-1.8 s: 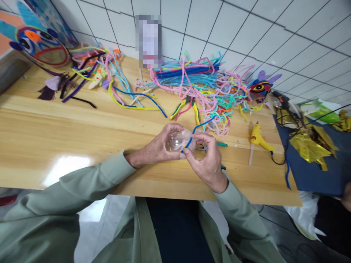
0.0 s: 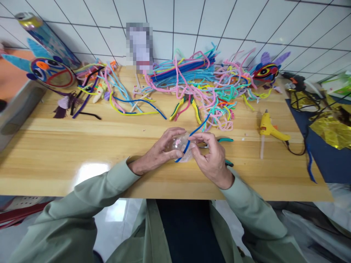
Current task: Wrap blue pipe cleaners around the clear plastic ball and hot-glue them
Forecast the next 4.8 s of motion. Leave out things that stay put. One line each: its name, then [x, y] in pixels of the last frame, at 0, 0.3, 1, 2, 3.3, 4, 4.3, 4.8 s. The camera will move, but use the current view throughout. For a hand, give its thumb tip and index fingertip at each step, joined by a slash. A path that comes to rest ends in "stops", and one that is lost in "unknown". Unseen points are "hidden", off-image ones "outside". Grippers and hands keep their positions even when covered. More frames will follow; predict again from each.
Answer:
blue pipe cleaner: [191, 135] [191, 135] [192, 135] [202, 133] [210, 129] [213, 130] [212, 130] [240, 154]
left hand: [183, 155]/[187, 134] [167, 126]/[168, 134] [171, 130]/[174, 128] [184, 155]/[184, 133] [184, 164]/[192, 135] stops
right hand: [192, 143]/[191, 139] [192, 143]/[191, 140] [193, 143]/[191, 139] [193, 145]/[189, 141] [192, 137]/[193, 137] [196, 137]/[192, 135] [196, 137]/[193, 135] [198, 152]/[196, 151]

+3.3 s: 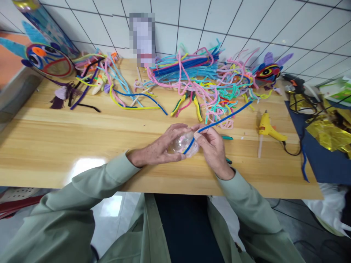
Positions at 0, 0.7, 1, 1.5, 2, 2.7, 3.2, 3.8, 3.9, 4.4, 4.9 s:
blue pipe cleaner: [211, 126] [215, 127] [214, 127] [241, 150] [236, 136] [241, 137] [226, 126] [213, 127] [210, 127] [207, 127] [206, 128]
left hand: [184, 160]/[194, 131] [185, 159]/[195, 132] [185, 160]/[196, 133] [186, 159]/[194, 132] [185, 160]/[192, 133] [185, 161]/[192, 133] [185, 162]/[193, 133] [184, 164]/[194, 136] [184, 164]/[194, 137] [182, 163]/[195, 136] [183, 168]/[195, 137]
right hand: [193, 133]/[194, 134] [198, 133]/[193, 131] [198, 133]/[194, 131] [199, 148]/[197, 147] [203, 140]/[200, 141] [203, 140]/[201, 141] [199, 135]/[198, 137] [197, 136]/[198, 136] [197, 135]/[199, 135] [195, 134]/[196, 135] [194, 134]/[195, 134]

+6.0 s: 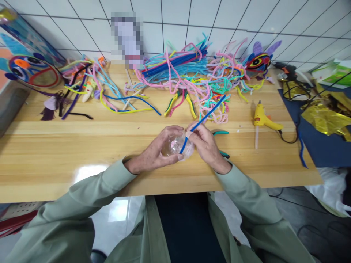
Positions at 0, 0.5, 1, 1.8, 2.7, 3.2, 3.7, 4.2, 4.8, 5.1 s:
clear plastic ball: [179, 145] [182, 145] [179, 143] [180, 144] [180, 140] [177, 136] stops
blue pipe cleaner: [197, 125] [196, 126] [201, 127] [197, 128] [214, 143] [207, 132] [201, 120] [200, 119] [194, 118] [200, 119]
yellow hot glue gun: [264, 119] [264, 119] [264, 119] [264, 119] [264, 118] [260, 116] [216, 147] [209, 145] [207, 147] [206, 146]
left hand: [182, 159]/[185, 135] [180, 172]/[187, 129] [186, 155]/[183, 126] [186, 158]/[187, 129] [183, 155]/[183, 127] [181, 152]/[178, 123] [180, 148]/[176, 120] stops
right hand: [186, 132]/[187, 133] [186, 132]/[187, 132] [185, 136]/[186, 134] [190, 131]/[192, 132] [269, 123]/[265, 116] [265, 123]/[260, 113] [213, 146]/[203, 136] [208, 143]/[198, 136] stops

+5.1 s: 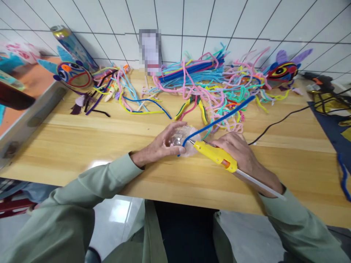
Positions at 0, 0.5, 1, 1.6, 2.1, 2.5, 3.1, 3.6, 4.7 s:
clear plastic ball: [184, 140] [185, 140] [185, 139] [185, 140] [187, 142] [190, 144] [190, 147] stops
blue pipe cleaner: [212, 125] [206, 122] [207, 120] [208, 122] [209, 126] [220, 136] [217, 132] [212, 131] [206, 130]
yellow hot glue gun: [216, 156] [218, 155] [215, 155] [215, 156] [275, 133] [288, 137] stops
left hand: [186, 151]/[188, 125] [186, 150]/[188, 124] [186, 149]/[188, 124] [187, 150]/[189, 123] [188, 151]/[188, 127] [194, 158]/[193, 130] [195, 162]/[196, 134] [194, 163]/[198, 134] [191, 160]/[195, 134]
right hand: [217, 154]/[207, 144] [217, 156]/[207, 144] [215, 156]/[203, 143] [214, 155]/[204, 144] [279, 138]/[281, 128] [238, 144]/[237, 136] [205, 139]/[212, 149] [204, 138]/[209, 146] [201, 138]/[204, 142]

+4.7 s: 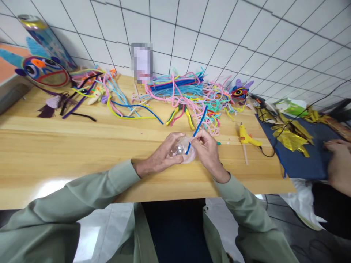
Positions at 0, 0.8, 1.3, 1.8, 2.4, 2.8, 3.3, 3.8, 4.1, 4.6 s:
clear plastic ball: [183, 149] [176, 142] [180, 140] [181, 140] [182, 140] [183, 141] [183, 142] [181, 143] stops
blue pipe cleaner: [196, 132] [185, 127] [190, 125] [188, 125] [188, 131] [190, 132] [191, 129] [190, 131] stops
left hand: [185, 158]/[186, 136] [180, 144]/[177, 130] [185, 150]/[182, 127] [183, 147]/[181, 126] [183, 160]/[181, 125] [187, 160]/[185, 130] [186, 156]/[185, 127] [188, 154]/[183, 133] [188, 156]/[185, 131] [188, 159]/[188, 133]
right hand: [192, 139]/[195, 142] [180, 132]/[185, 135] [183, 129]/[189, 132] [183, 126]/[188, 129] [187, 126]/[191, 128] [186, 126]/[191, 130] [186, 132]/[191, 134] [184, 135]/[190, 137] stops

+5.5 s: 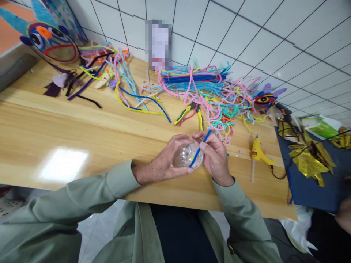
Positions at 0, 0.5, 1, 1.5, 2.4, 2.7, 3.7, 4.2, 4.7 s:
clear plastic ball: [189, 156] [189, 155] [188, 155] [187, 154] [186, 152] [187, 152] [185, 152] [176, 135] [175, 129]
blue pipe cleaner: [197, 153] [196, 155] [194, 155] [194, 156] [190, 155] [190, 157] [188, 154] [174, 136] [173, 132]
left hand: [193, 173]/[196, 143] [192, 173]/[197, 146] [192, 175]/[191, 138] [191, 168]/[193, 140] [189, 169]/[189, 135] [190, 172]/[192, 137] [188, 162]/[187, 140] [179, 134]/[173, 120] [169, 115]/[178, 117]
right hand: [198, 143]/[202, 146] [196, 144]/[199, 147] [196, 145]/[198, 148] [195, 146]/[196, 147] [190, 150]/[191, 137] [189, 150]/[190, 137] [278, 182]/[264, 197] [254, 192]/[250, 191] [244, 186]/[240, 180]

